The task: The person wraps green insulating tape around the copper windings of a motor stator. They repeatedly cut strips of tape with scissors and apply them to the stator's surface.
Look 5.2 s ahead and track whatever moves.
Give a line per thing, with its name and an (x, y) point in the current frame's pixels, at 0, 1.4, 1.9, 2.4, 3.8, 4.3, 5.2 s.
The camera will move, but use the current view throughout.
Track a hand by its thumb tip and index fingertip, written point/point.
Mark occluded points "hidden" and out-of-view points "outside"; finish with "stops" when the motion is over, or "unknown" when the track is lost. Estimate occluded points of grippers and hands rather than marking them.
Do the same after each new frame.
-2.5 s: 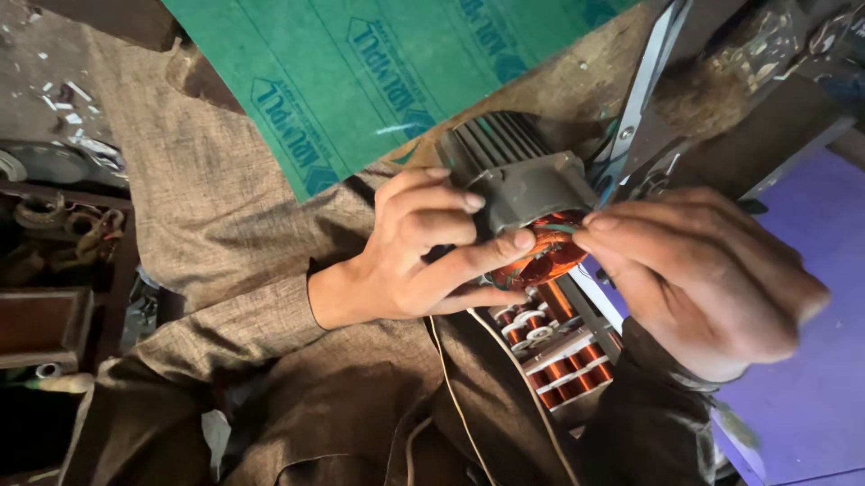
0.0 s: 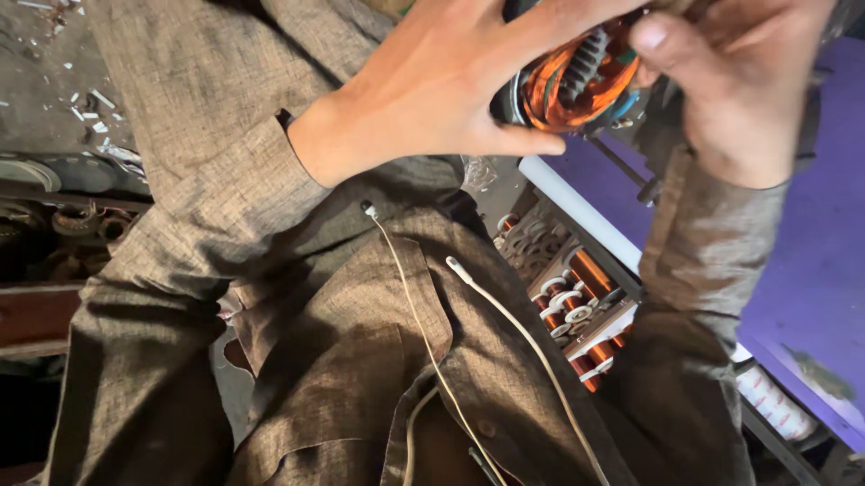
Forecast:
motor stator with copper windings: (574, 70) (605, 85) (623, 105) (600, 90) stops
small green insulating strip: hidden hidden (744, 46) (726, 34) (709, 120) (645, 21) (710, 62)
right hand: (644, 30)/outside (666, 12)/outside (685, 137)/(683, 48) (709, 64)/(748, 33) (704, 129)/(722, 117) (691, 29)/outside (709, 57)/(714, 45)

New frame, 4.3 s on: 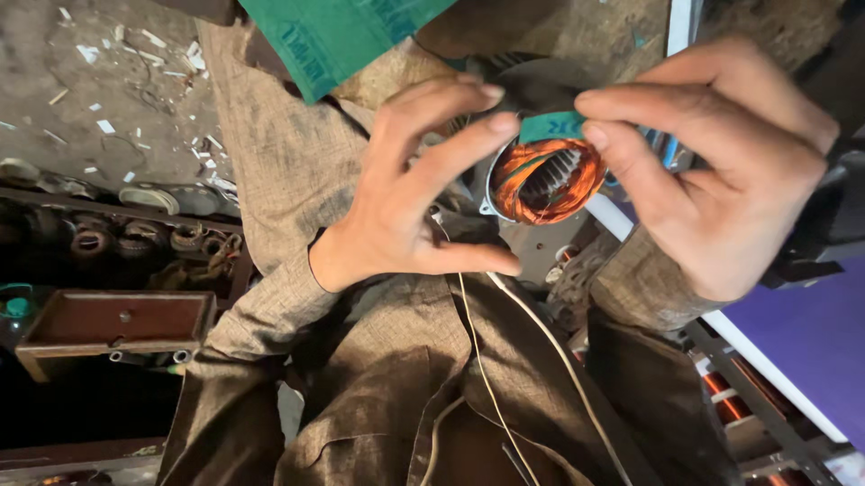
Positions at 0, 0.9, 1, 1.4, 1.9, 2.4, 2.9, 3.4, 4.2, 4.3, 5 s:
blue-handled scissors: (673, 74) (673, 74) (673, 74) (673, 74) (673, 74) (673, 74) (673, 74) (673, 74) (599, 177) (562, 196) (542, 221)
small green insulating strip: (551, 127) (677, 129) (652, 135) (632, 151) (604, 172) (593, 177) hidden hidden (526, 225) (551, 223) (563, 227)
left hand: (522, 268)/(497, 125) (491, 240)/(474, 118) (506, 220)/(521, 96) (563, 197)/(487, 126) (490, 208)/(485, 103) (521, 243)/(521, 205) unknown
right hand: (603, 125)/(604, 97) (677, 124)/(683, 113) (652, 142)/(665, 120) (645, 109)/(643, 97) (593, 181)/(621, 186) (581, 184)/(600, 196) (634, 154)/(643, 138) (625, 147)/(630, 138) (579, 199)/(581, 187) (531, 213)/(513, 208) (510, 256)/(521, 250)

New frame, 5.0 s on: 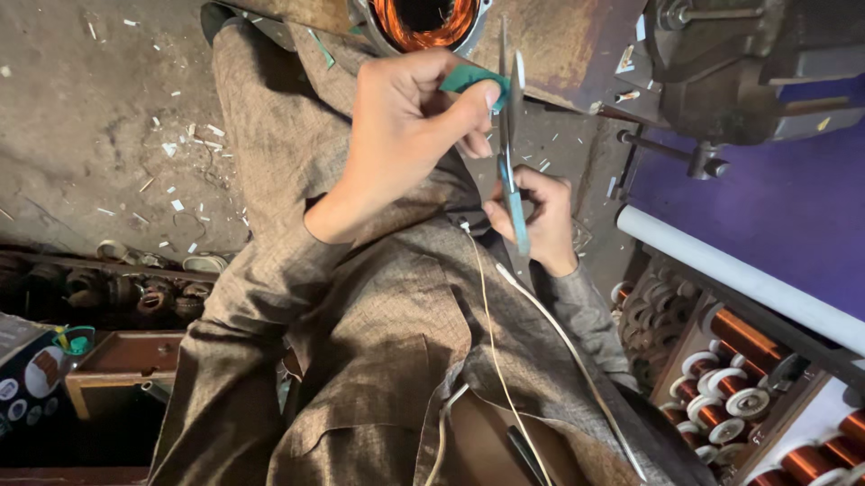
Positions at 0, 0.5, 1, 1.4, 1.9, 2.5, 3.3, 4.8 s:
motor stator with copper windings: (423, 16) (423, 16) (423, 16) (423, 16) (423, 16) (423, 16) (423, 16) (436, 36)
blue-handled scissors: (507, 155) (545, 147) (610, 92) (605, 59) (477, 139) (508, 143) (582, 63) (582, 63)
small green insulating strip: (477, 84) (448, 95) (484, 118) (466, 101) (431, 64) (401, 98) (478, 173) (500, 64)
left hand: (489, 91)/(489, 99) (460, 105)/(459, 115) (473, 135)/(456, 118) (473, 110)/(483, 95) (443, 77)/(448, 79) (418, 116)/(411, 127) (477, 202)/(483, 121) (440, 103)/(428, 74)
right hand: (487, 205)/(500, 200) (547, 189)/(576, 190) (504, 142)/(541, 115) (498, 126)/(521, 112) (449, 208)/(459, 189) (515, 193)/(536, 186) (490, 170)/(503, 142) (503, 67)/(532, 83)

